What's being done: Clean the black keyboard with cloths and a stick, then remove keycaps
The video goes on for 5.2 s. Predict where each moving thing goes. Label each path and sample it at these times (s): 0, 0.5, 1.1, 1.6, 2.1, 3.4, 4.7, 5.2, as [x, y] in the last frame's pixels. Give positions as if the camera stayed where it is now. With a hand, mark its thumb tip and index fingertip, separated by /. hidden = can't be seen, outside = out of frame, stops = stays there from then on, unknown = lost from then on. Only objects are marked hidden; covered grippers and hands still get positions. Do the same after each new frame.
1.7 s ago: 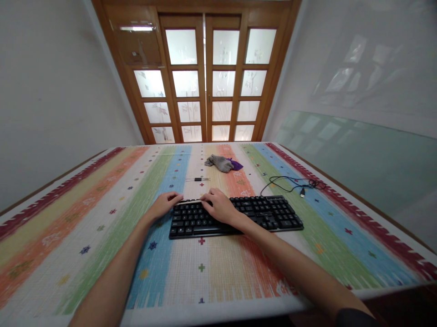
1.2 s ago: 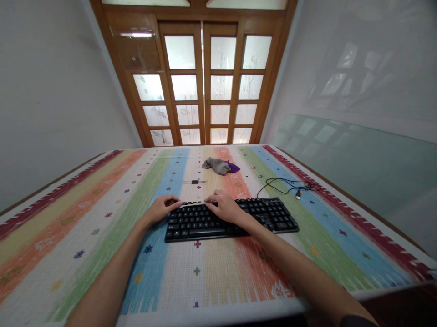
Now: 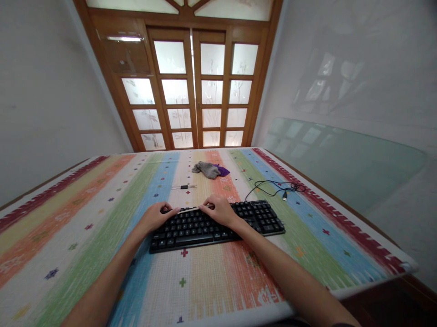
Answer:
thin white cleaning stick: [189, 210] [191, 209] [205, 208] [221, 207] [238, 204] [257, 201] [238, 197] [177, 225]
left hand: [181, 209]/[171, 214] [180, 209]/[171, 214] [171, 205]/[169, 214] [171, 208]/[170, 215] stops
right hand: [200, 207]/[204, 209] [202, 208]/[205, 210] [217, 205]/[222, 209] [233, 202]/[238, 207] [249, 199]/[252, 202] [264, 194]/[268, 196] [248, 192]/[257, 200] [192, 218]/[201, 223]

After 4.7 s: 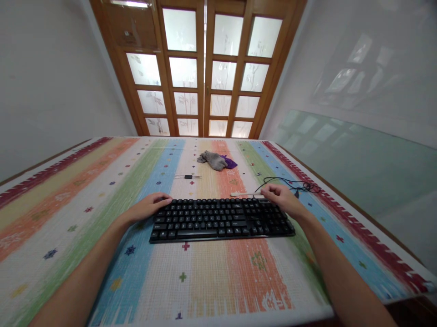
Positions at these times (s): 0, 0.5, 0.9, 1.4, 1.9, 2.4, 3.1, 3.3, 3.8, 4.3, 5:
thin white cleaning stick: [247, 193] [179, 217] [169, 210] [171, 209] [180, 208] [191, 208] [210, 208] [214, 208] [227, 207] [243, 207] [261, 207]
right hand: [260, 189]/[268, 199] [195, 211]/[205, 217] [182, 204]/[190, 209] [184, 204]/[193, 212] [195, 205]/[205, 214] [206, 204]/[218, 213] [224, 205]/[238, 214] [228, 204]/[241, 213] [240, 203]/[255, 213] [253, 203]/[271, 211] [275, 204]/[291, 215]

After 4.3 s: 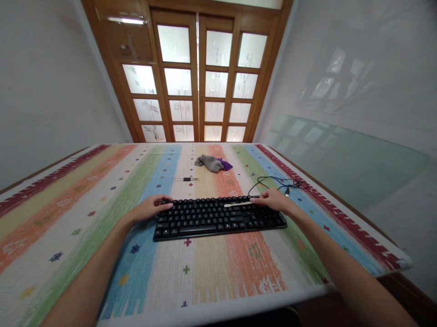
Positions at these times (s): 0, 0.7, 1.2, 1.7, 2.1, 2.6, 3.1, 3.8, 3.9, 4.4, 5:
thin white cleaning stick: [239, 204] [256, 203] [269, 203] [277, 203] [282, 204] [287, 204] [258, 205] [210, 205] [209, 204] [237, 204] [282, 200]
right hand: [248, 200]/[265, 206] [267, 200]/[283, 209] [280, 199]/[294, 210] [289, 199]/[301, 210] [294, 201]/[308, 211] [299, 202]/[313, 214] unknown

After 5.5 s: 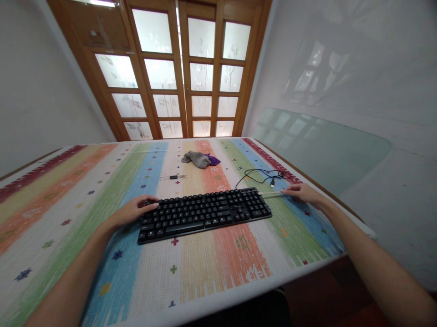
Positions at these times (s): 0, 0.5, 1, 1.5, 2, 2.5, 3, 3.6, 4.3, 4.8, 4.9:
thin white cleaning stick: [271, 193] [272, 187] [209, 205] [178, 209] [164, 214] [158, 217] [162, 214] [183, 212] [209, 207] [226, 204] [229, 203]
left hand: [160, 205]/[160, 204] [160, 205]/[160, 204] [160, 205]/[160, 204] [159, 205]/[159, 204] [159, 205]/[160, 204] [159, 206]/[159, 204] [159, 205]/[160, 204] [159, 206]/[159, 204] [159, 214]/[159, 204] stops
right hand: [279, 191]/[284, 195] [283, 184]/[283, 191] [227, 195]/[232, 202] [194, 201]/[199, 207] [181, 207]/[188, 214] [169, 211]/[175, 216] [179, 209]/[186, 214] [199, 205]/[206, 212] [223, 200]/[232, 208] [239, 196]/[248, 205] [242, 196]/[251, 204]

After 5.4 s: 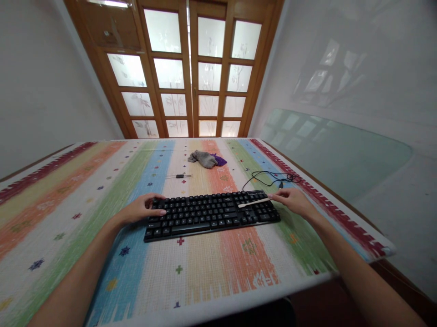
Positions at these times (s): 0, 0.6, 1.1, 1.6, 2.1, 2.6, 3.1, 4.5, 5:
thin white cleaning stick: [254, 203] [270, 199] [279, 200] [263, 191] [178, 214] [161, 219] [164, 219] [200, 215] [225, 211]
left hand: [166, 211]/[165, 202] [167, 212]/[165, 202] [166, 211]/[165, 203] [166, 211]/[165, 202] [163, 214]/[165, 201] [163, 213]/[166, 202] [163, 214]/[166, 201] [163, 217]/[166, 201] [162, 219]/[167, 201]
right hand: [267, 195]/[273, 203] [281, 193]/[287, 199] [291, 193]/[298, 200] [278, 181]/[285, 187] [198, 206]/[206, 207] [178, 213]/[184, 215] [183, 217]/[187, 219] [217, 211]/[222, 214] [239, 206]/[246, 209]

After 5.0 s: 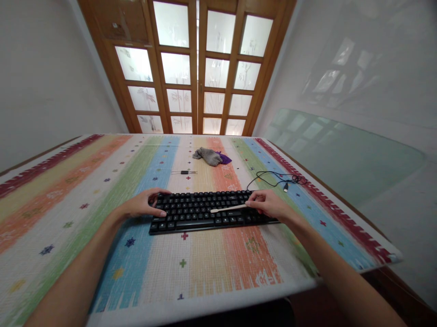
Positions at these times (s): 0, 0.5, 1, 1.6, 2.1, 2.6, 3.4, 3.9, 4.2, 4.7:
thin white cleaning stick: [229, 209] [248, 207] [261, 206] [278, 206] [296, 207] [290, 200] [211, 220] [188, 220] [173, 221] [170, 221]
right hand: [244, 204]/[250, 208] [263, 204]/[268, 208] [277, 202]/[279, 207] [294, 202]/[295, 207] [313, 205]/[317, 208] [314, 204]/[312, 206] [230, 221]/[228, 222] [212, 221]/[209, 226] [200, 224]/[198, 227] [198, 222]/[195, 224]

